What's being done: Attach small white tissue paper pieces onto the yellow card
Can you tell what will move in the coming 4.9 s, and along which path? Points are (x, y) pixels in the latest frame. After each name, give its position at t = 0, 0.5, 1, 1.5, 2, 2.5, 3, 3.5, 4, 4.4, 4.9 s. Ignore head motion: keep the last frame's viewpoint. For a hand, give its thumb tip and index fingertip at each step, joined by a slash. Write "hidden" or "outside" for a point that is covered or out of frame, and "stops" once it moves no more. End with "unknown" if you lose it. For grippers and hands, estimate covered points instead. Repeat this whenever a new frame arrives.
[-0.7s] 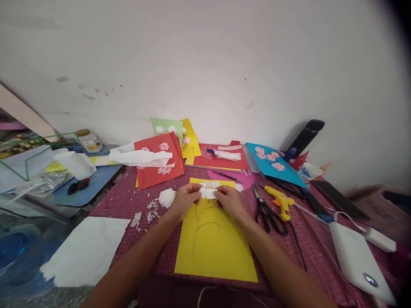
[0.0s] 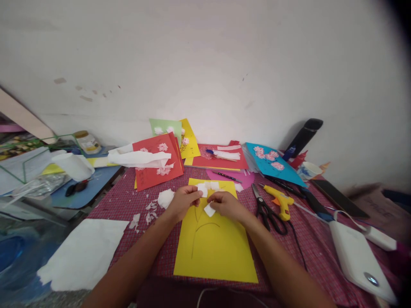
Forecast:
white tissue paper piece: (203, 192) (207, 198) (208, 198) (208, 196) (208, 195) (209, 197) (208, 195) (207, 194) (208, 193) (209, 198) (208, 203)
left hand: (203, 193)/(200, 196) (205, 196)/(205, 200) (206, 197)/(204, 198) (205, 198)/(205, 199) (205, 196)/(205, 200) (205, 196)/(204, 200) (205, 199)/(205, 197) (204, 196)/(203, 199) (205, 195)/(205, 201) (204, 197)/(206, 197) (205, 201)/(208, 199)
right hand: (214, 205)/(208, 204) (210, 198)/(213, 202) (210, 198)/(212, 203) (211, 196)/(215, 202) (212, 194)/(213, 202) (211, 197)/(214, 201) (212, 197)/(214, 201) (211, 196)/(213, 201) (209, 198)/(212, 203) stops

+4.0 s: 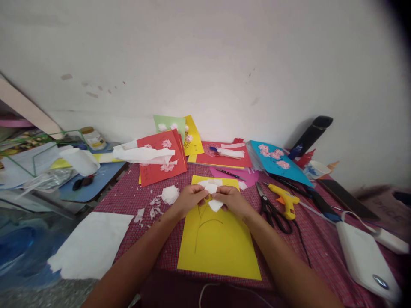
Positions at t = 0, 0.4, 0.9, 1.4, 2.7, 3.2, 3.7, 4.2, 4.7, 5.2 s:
white tissue paper piece: (212, 190) (212, 195) (212, 200) (212, 200) (212, 201) (212, 200) (212, 201) (212, 197) stops

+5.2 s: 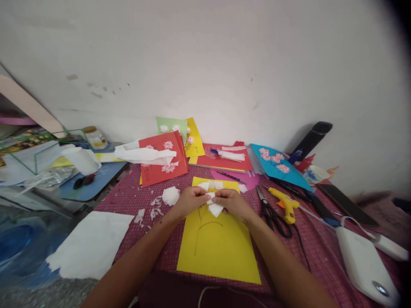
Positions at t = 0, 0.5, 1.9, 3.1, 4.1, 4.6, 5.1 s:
small white tissue square: (216, 210) (211, 206) (213, 195) (211, 213) stops
left hand: (210, 196)/(207, 201) (169, 189)/(171, 184) (207, 196)/(207, 188) (211, 196)/(209, 200) stops
right hand: (213, 200)/(215, 204) (213, 199)/(213, 199) (218, 193)/(219, 194) (212, 197)/(213, 195) (212, 197)/(213, 198) (211, 198)/(209, 197) (214, 196)/(211, 203)

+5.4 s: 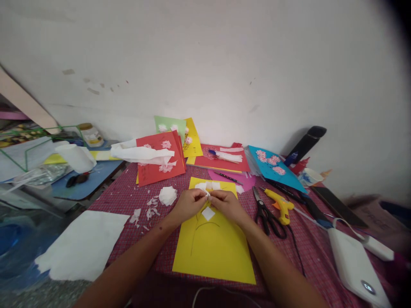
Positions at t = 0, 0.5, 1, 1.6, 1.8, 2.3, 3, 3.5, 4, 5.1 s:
white tissue paper piece: (207, 194) (207, 194) (207, 192) (206, 194) (206, 196) (206, 196) (208, 195) (213, 205) hidden (210, 196)
left hand: (206, 197)/(207, 202) (206, 194)/(208, 198) (207, 195)/(207, 199) (207, 197)/(205, 203) (207, 197)/(204, 204) (208, 198)/(205, 204) (206, 198)/(204, 203) (209, 208)/(207, 213) unknown
right hand: (210, 198)/(210, 205) (212, 197)/(204, 197) (217, 195)/(210, 191) (211, 198)/(208, 199) (212, 198)/(209, 201) (212, 198)/(213, 206) (222, 186)/(222, 191) (215, 187)/(214, 192) (181, 188)/(177, 187) (216, 195)/(215, 199)

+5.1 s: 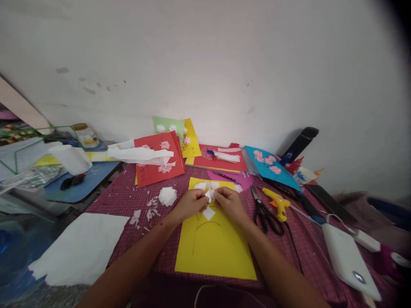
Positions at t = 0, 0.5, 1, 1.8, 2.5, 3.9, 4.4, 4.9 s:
right hand: (216, 194)/(216, 198) (218, 183)/(218, 184) (187, 187)/(182, 188) (213, 198)/(210, 198) (214, 198)/(210, 200) stops

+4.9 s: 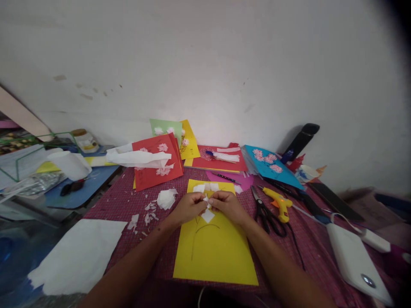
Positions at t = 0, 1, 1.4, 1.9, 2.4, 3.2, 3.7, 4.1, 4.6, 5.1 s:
left hand: (207, 203)/(205, 209) (208, 204)/(208, 209) (206, 203)/(205, 209) (205, 203)/(205, 208) (205, 202)/(205, 206) (210, 204)/(208, 200) (208, 199)/(207, 204) stops
right hand: (210, 200)/(210, 204) (210, 200)/(211, 204) (209, 202)/(212, 204) (215, 200)/(216, 201) (220, 194)/(221, 196) (216, 196)/(218, 199) (212, 200)/(212, 202) stops

